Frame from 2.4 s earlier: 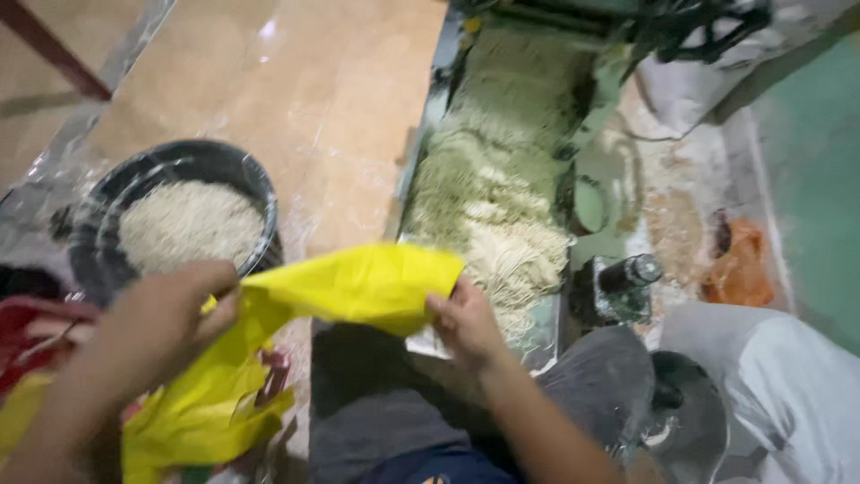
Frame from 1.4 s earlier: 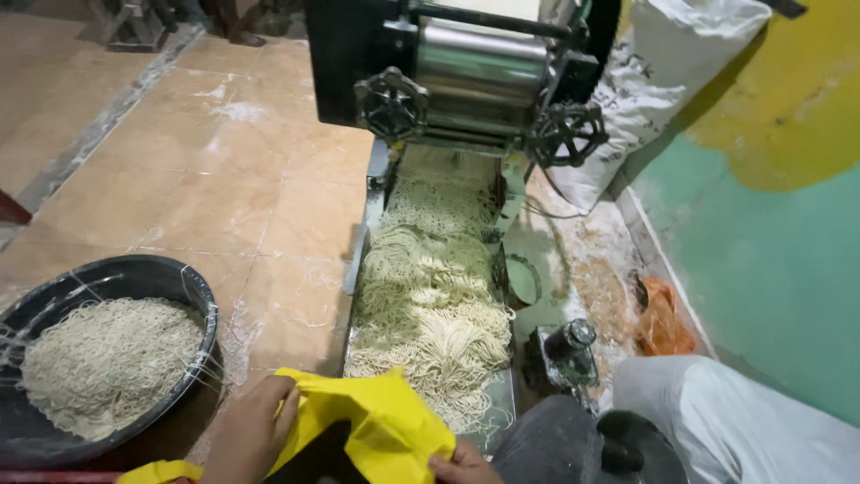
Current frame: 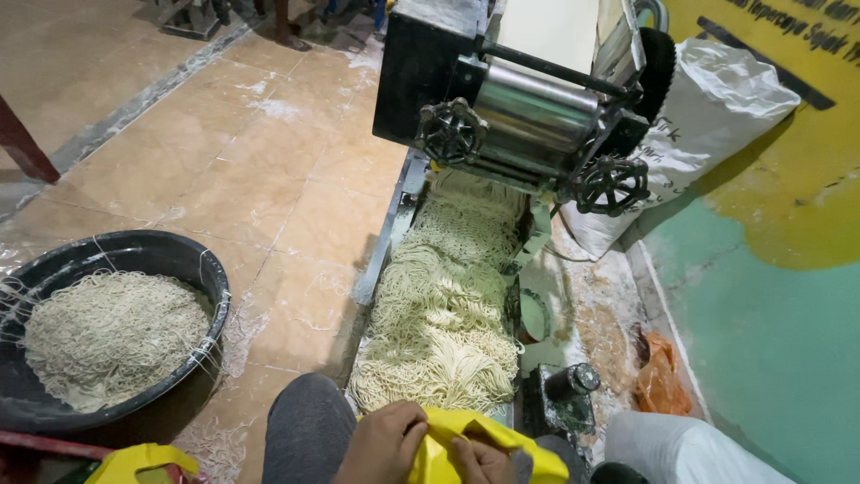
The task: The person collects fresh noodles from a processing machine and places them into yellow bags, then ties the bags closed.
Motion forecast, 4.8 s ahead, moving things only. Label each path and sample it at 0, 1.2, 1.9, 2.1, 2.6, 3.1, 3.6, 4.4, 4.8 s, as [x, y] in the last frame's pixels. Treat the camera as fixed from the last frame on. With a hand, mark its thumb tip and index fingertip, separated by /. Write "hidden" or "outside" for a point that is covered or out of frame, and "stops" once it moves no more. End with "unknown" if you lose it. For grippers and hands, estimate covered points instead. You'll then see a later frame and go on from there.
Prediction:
yellow plastic bag: [464, 441] [492, 437] [486, 423] [493, 422] [480, 399] [451, 381] [472, 425] [483, 391] [465, 424]
yellow plastic bag: hidden hidden hidden hidden hidden [444, 386] [438, 411] [139, 457] [139, 457]
left hand: [424, 429]/[424, 431] [449, 457]/[453, 459] [448, 434]/[441, 445] [448, 444]/[448, 448] [430, 402]/[441, 409] [412, 378]/[421, 379] [377, 389]/[381, 397] [447, 399]/[402, 339] [408, 397]/[392, 395]

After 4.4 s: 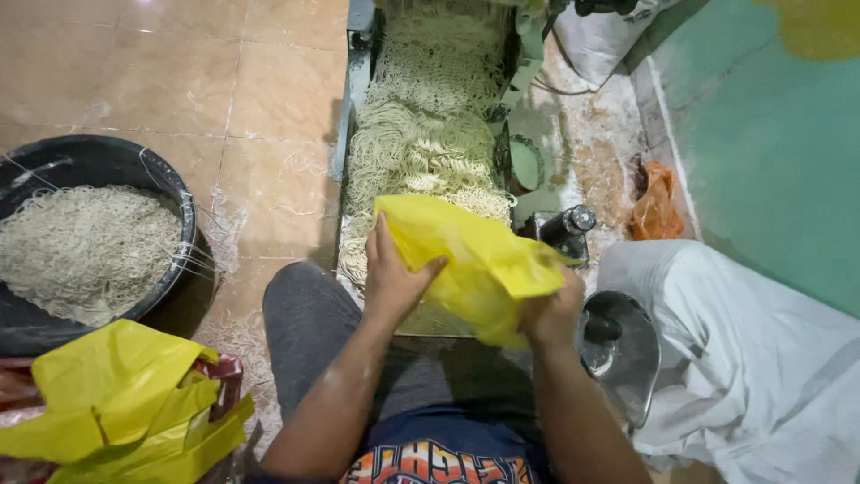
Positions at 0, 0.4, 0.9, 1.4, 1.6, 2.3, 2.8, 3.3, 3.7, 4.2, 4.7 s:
yellow plastic bag: [470, 262] [457, 294] [408, 275] [432, 192] [407, 232] [329, 261] [353, 297] [533, 308] [494, 337] [462, 306] [442, 309]
left hand: [433, 275]/[375, 220] [394, 278]/[375, 279] [308, 257]/[288, 229] [261, 240]/[228, 220] [310, 291]/[286, 253] [111, 249]/[166, 241] [355, 274]/[82, 80] [498, 337]/[515, 296] [552, 302]/[535, 306] [558, 319]/[569, 300] [431, 207]/[405, 182]
right hand: [541, 265]/[527, 276] [536, 313]/[531, 287] [506, 292]/[500, 287] [592, 276]/[605, 256] [476, 316]/[479, 297] [444, 316]/[441, 321] [434, 326]/[424, 326] [628, 304]/[613, 279] [548, 294]/[549, 234] [589, 287]/[610, 211] [498, 239]/[539, 240]

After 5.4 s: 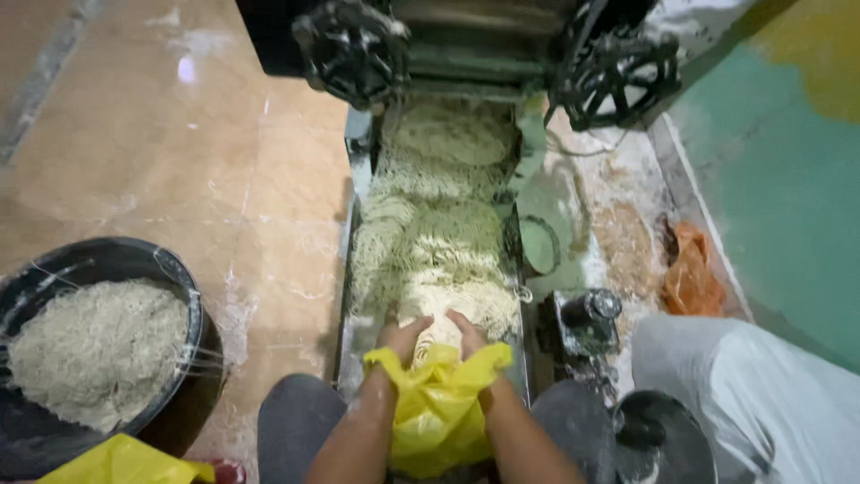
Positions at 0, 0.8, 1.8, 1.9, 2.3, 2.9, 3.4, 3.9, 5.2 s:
yellow plastic bag: [437, 410] [433, 468] [359, 412] [340, 412] [425, 478] [426, 463] [430, 469] [422, 466] [428, 449]
bunch of fresh noodles: [441, 316] [448, 376] [446, 353] [441, 383] [431, 393] [419, 407] [427, 454] [428, 467] [437, 435]
left hand: [437, 328]/[400, 316] [415, 411]/[430, 409] [408, 390]/[417, 351] [402, 413]/[423, 368] [425, 445]/[421, 444] [427, 333]/[442, 352] [419, 394]/[412, 396] outside/[410, 438] [439, 430]/[435, 412]
right hand: [448, 320]/[451, 342] [456, 456]/[451, 414] [467, 402]/[457, 343] [481, 425]/[471, 375] [437, 427]/[462, 397] [404, 413]/[426, 370] [476, 392]/[475, 376] [459, 375]/[475, 367] [473, 432]/[481, 420]

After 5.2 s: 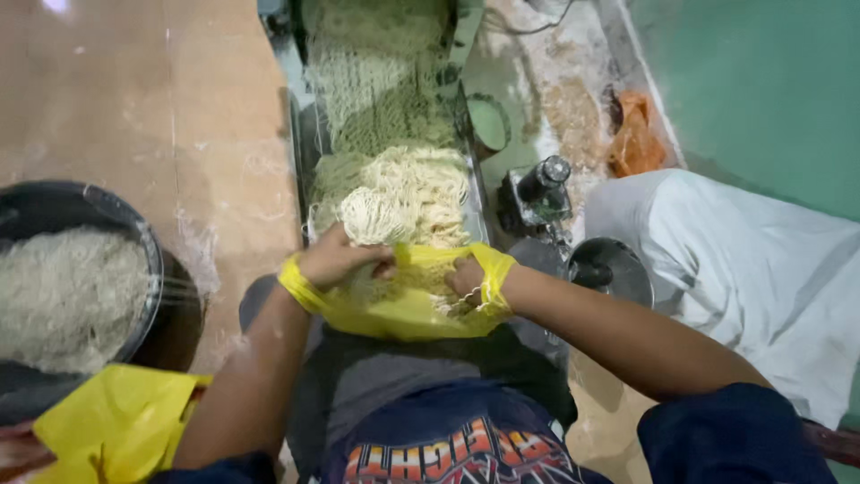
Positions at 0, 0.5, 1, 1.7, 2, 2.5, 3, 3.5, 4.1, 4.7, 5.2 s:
yellow plastic bag: [403, 307] [424, 309] [379, 290] [410, 326] [423, 308] [394, 310] [422, 326] [390, 305] [411, 308] [382, 287] [387, 311]
bunch of fresh noodles: [396, 255] [407, 264] [426, 258] [368, 249] [398, 242] [390, 249] [384, 256] [444, 253] [360, 227] [434, 243] [372, 201]
left hand: [405, 274]/[400, 260] [433, 272]/[413, 257] [426, 332]/[427, 292] [249, 218]/[339, 188] [413, 207]/[416, 219] [338, 291]/[353, 266] [267, 214]/[332, 195] [434, 310]/[439, 289] [291, 229]/[345, 194] [433, 337]/[422, 338] [312, 210]/[393, 231]
right hand: [445, 295]/[451, 285] [459, 288]/[459, 272] [481, 188]/[417, 190] [408, 294]/[402, 279] [444, 251]/[429, 231] [463, 184]/[457, 183] [439, 301]/[424, 271] [497, 182]/[426, 188] [361, 289]/[367, 293] [467, 175]/[404, 186] [353, 244]/[350, 248]

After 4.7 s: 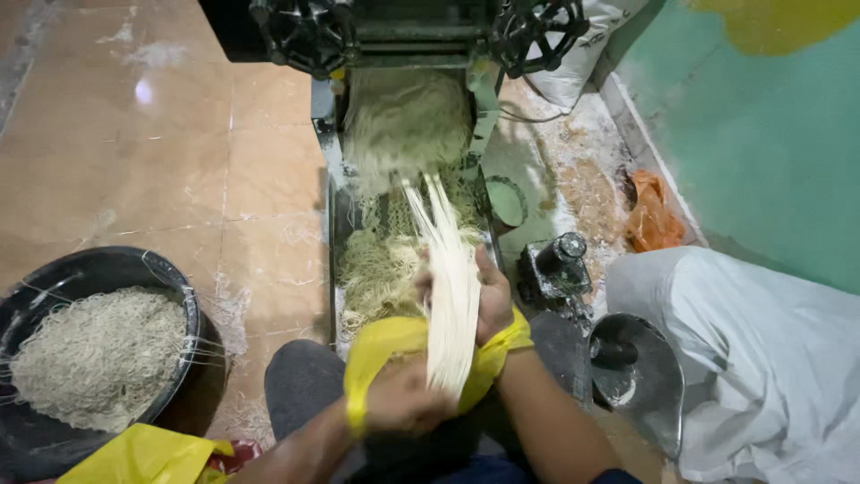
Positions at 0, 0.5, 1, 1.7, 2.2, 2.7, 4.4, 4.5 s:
yellow plastic bag: [403, 356] [406, 380] [431, 390] [464, 355] [439, 353] [412, 355] [428, 336] [427, 356]
bunch of fresh noodles: [453, 316] [398, 278] [426, 336] [422, 313] [396, 333] [465, 316] [428, 301] [427, 325]
left hand: [450, 409]/[439, 409] [346, 285]/[416, 305] [392, 319]/[387, 327] [371, 367]/[380, 352] [294, 295]/[355, 268] [446, 375]/[451, 341] [406, 312]/[400, 286] [402, 304]/[397, 279]
right hand: [483, 255]/[427, 263] [380, 316]/[377, 320] [490, 383]/[483, 371] [510, 241]/[501, 243] [441, 379]/[423, 344] [511, 255]/[453, 258] [474, 277]/[459, 259] [469, 292]/[453, 270]

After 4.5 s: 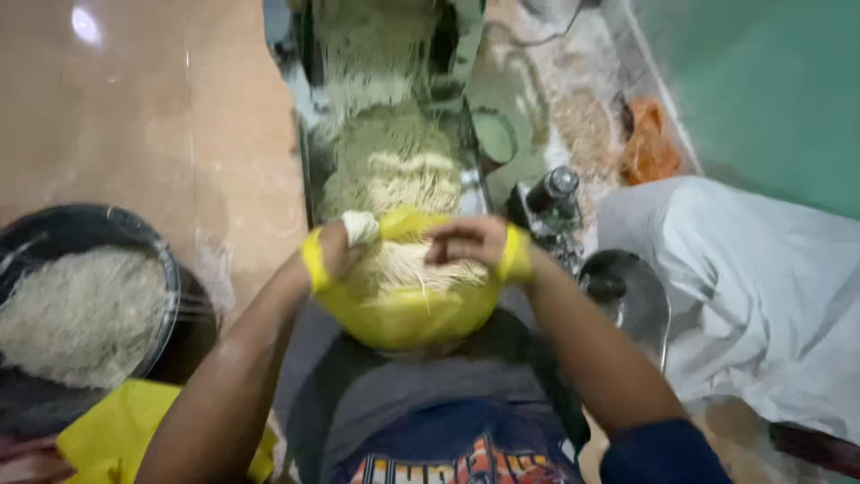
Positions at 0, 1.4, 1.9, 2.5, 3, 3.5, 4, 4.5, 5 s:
yellow plastic bag: [410, 298] [426, 295] [453, 307] [770, 287] [700, 291] [714, 292] stops
bunch of fresh noodles: [410, 266] [416, 285] [441, 292] [646, 252] [626, 283] [627, 283] [602, 296] [603, 289] [619, 306]
left hand: [384, 246]/[377, 220] [353, 306]/[391, 271] [375, 293]/[382, 259] [525, 292]/[519, 284] [538, 314]/[526, 302] [519, 310]/[522, 292] [501, 287]/[498, 289] [499, 329]/[529, 283] [507, 331]/[530, 289]
right hand: [451, 228]/[434, 205] [385, 305]/[388, 314] [433, 269]/[448, 257] [835, 203]/outside [684, 292]/[701, 307] [556, 317]/[574, 253] [520, 314]/[514, 295] [503, 320]/[491, 290] [502, 323]/[493, 297]

